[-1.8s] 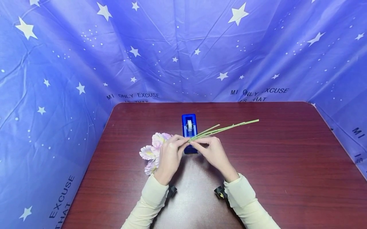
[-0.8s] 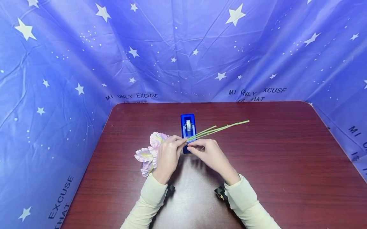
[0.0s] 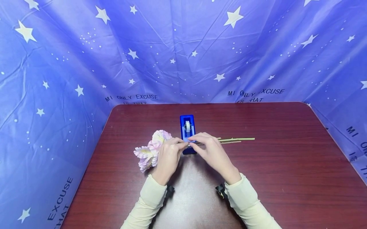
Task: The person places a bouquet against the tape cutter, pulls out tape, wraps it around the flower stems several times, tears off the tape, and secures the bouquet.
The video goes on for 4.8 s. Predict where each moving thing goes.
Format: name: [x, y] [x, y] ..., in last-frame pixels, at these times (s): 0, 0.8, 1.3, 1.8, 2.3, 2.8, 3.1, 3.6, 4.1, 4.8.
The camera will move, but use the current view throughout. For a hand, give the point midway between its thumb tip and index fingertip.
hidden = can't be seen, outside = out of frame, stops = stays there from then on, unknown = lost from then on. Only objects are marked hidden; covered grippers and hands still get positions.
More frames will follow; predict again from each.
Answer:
pink flower bouquet: [179, 146] [179, 145] [179, 143] [179, 137] [179, 134] [181, 130] [181, 129] [181, 129] [184, 127] [188, 126]
left hand: [192, 145] [191, 146] [191, 144] [198, 143] [203, 148] [201, 151] [205, 153] [205, 153] stops

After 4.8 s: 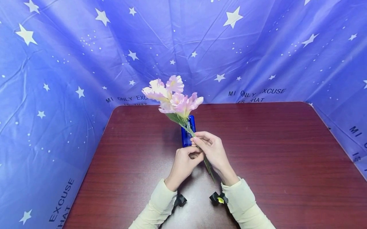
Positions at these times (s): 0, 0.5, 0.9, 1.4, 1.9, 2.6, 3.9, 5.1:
pink flower bouquet: [188, 127] [191, 127] [195, 127] [197, 127] [200, 127] [207, 127] [219, 128] [232, 130]
left hand: [208, 154] [210, 155] [211, 156] [211, 154] [213, 155] [219, 155] [229, 156] [241, 157]
right hand: [198, 138] [201, 138] [202, 138] [204, 137] [207, 137] [213, 137] [224, 139] [237, 139]

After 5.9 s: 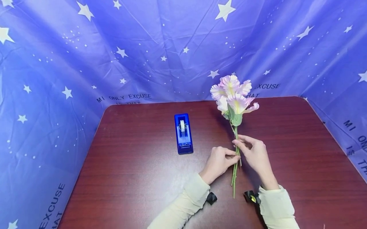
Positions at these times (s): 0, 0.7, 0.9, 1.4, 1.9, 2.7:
pink flower bouquet: [236, 130] [244, 133] [246, 134] [249, 136] [251, 139] [254, 143]
left hand: [245, 157] [254, 159] [256, 159] [259, 161] [261, 164] [264, 169]
right hand: [240, 139] [249, 141] [251, 141] [254, 142] [257, 144] [260, 150]

